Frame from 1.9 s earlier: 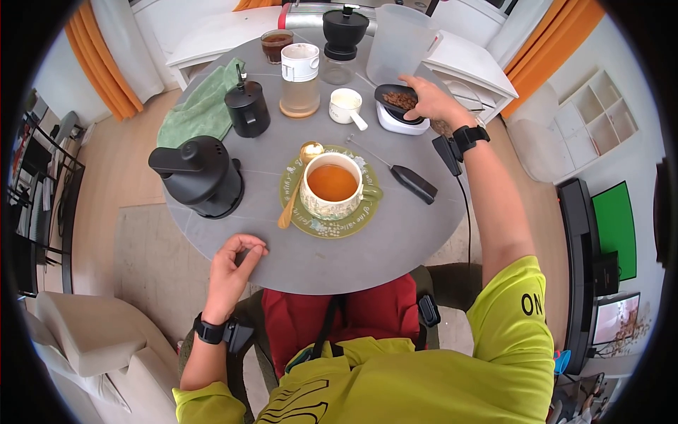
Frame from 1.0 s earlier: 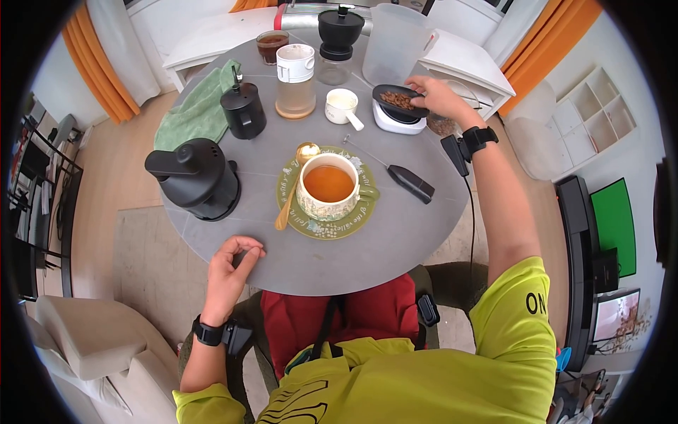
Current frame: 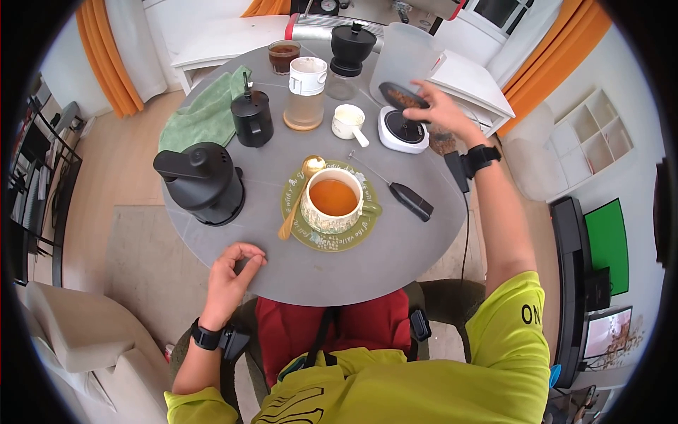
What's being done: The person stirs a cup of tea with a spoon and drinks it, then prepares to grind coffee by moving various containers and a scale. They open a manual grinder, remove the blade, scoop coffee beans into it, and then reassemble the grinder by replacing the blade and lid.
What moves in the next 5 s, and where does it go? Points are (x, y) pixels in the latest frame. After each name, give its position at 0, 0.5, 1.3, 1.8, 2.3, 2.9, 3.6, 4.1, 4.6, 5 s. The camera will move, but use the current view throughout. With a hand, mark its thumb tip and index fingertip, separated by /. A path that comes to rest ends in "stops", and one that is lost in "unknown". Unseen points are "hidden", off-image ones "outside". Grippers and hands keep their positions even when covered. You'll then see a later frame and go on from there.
black oval bean tray: (403, 98) (448, 39) (444, 37) (403, 101) (403, 116) stops
right hand: (407, 114)/(412, 83) (448, 45)/(459, 20) (447, 50)/(453, 17) (408, 120)/(412, 86) (406, 136)/(411, 103) (459, 158)/(448, 158) (456, 185)/(447, 190) stops

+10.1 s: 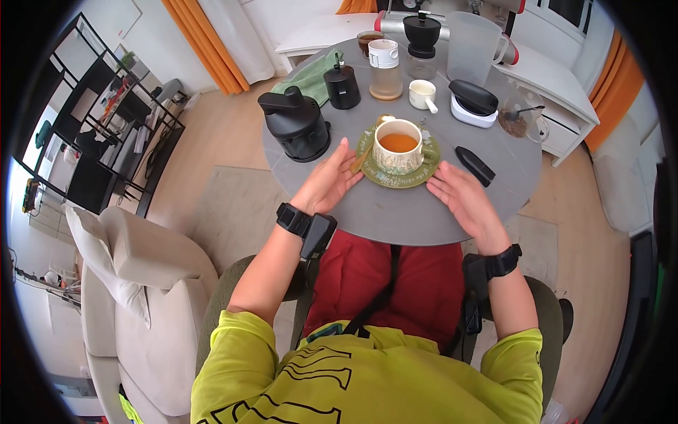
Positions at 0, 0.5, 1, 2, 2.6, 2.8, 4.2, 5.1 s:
floral teacup: (398, 147) (395, 128) (393, 118) stops
green saucer: (398, 156) (397, 136) (397, 124) stops
gold spoon: (370, 146) (367, 130) (367, 129) (367, 129) hidden hidden hidden hidden
black grinder lid with crank: (290, 112) (290, 112) (290, 112) (278, 122) (385, 167) (389, 170) (386, 184) (381, 175)
dark translucent grinder bowl: (305, 142) (305, 142) (305, 142) (303, 152) (392, 204) stops
left hand: (344, 138)/(360, 154) (350, 124)/(363, 137) (323, 163)/(302, 149) (312, 146)/(268, 132) (402, 214)/(356, 160) (407, 215)/(359, 161) (406, 205)/(368, 141) (400, 202)/(365, 143)
right hand: (446, 162)/(432, 164) (441, 130)/(430, 138) (458, 156)/(449, 153) unknown

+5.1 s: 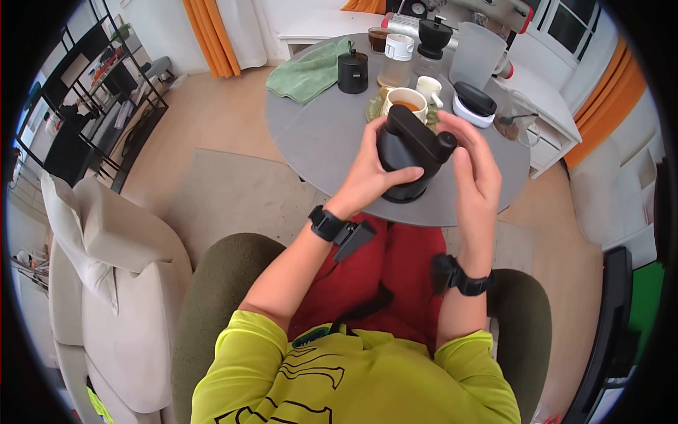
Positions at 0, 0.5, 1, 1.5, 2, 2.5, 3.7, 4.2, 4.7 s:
left hand: (420, 174)/(387, 117) (416, 177)/(383, 119) (418, 191)/(382, 115) (415, 191)/(381, 117) unknown
right hand: (450, 148)/(446, 127) (433, 153)/(446, 122) (433, 155)/(439, 129) (443, 151)/(445, 126) (452, 147)/(459, 127) (459, 149)/(463, 123) (478, 156)/(483, 133) (456, 161)/(469, 129) (475, 167)/(480, 145)

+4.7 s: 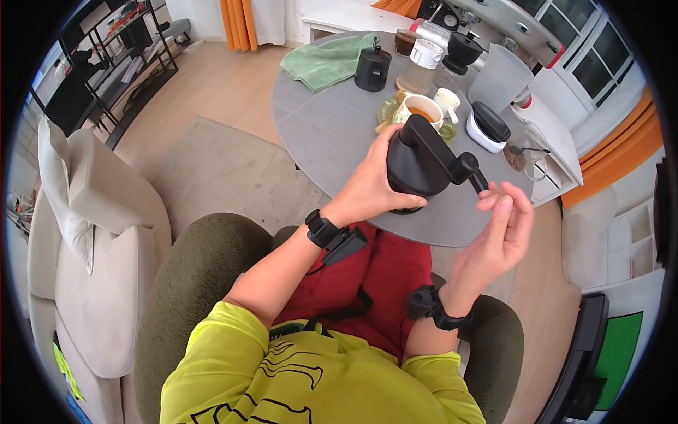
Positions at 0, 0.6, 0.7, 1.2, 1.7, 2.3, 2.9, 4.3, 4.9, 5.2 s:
black grinder lid with crank: (426, 156) (427, 156) (429, 158) (434, 162) (434, 162) (437, 162) (438, 162) (463, 138) (347, 88) (345, 89)
dark translucent grinder bowl: (409, 195) (410, 196) (414, 194) (416, 200) (417, 199) (421, 200) (423, 201) (427, 195) (422, 174) (422, 174)
left hand: (422, 204)/(394, 122) (427, 204)/(398, 127) (432, 206)/(400, 131) (423, 208)/(406, 120) (421, 207)/(419, 135) (426, 208)/(424, 138) (425, 208)/(422, 135) (438, 133)/(441, 114) (331, 87)/(327, 79) (331, 90)/(326, 79)
right hand: (488, 194)/(497, 172) (442, 176)/(472, 145) (450, 169)/(475, 143) (481, 174)/(495, 147) (498, 186)/(509, 164) (499, 199)/(518, 175) (490, 198)/(510, 175) (406, 209)/(454, 166) stops

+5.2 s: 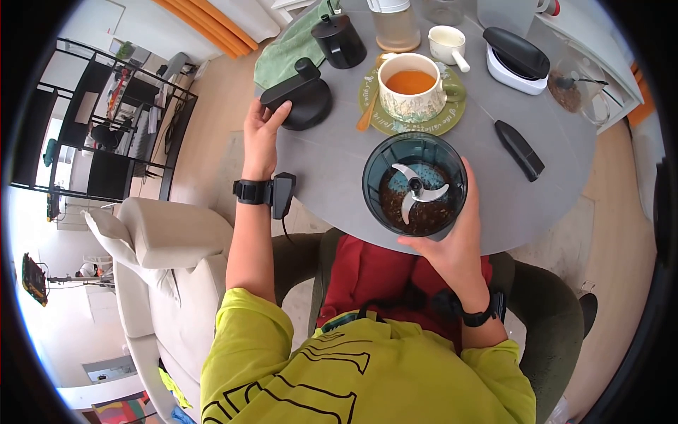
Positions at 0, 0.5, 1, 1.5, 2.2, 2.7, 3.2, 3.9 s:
curved metal grinder blade: (416, 190) (416, 190) (416, 190) (421, 192) (420, 187) (308, 114) (317, 132) (318, 138)
left hand: (289, 104)/(282, 91) (290, 109)/(266, 86) (405, 195)/(415, 167) (412, 195)/(422, 178) (411, 182)/(418, 166) (288, 119)/(284, 104) (303, 130)/(302, 118) (303, 143)/(298, 103)

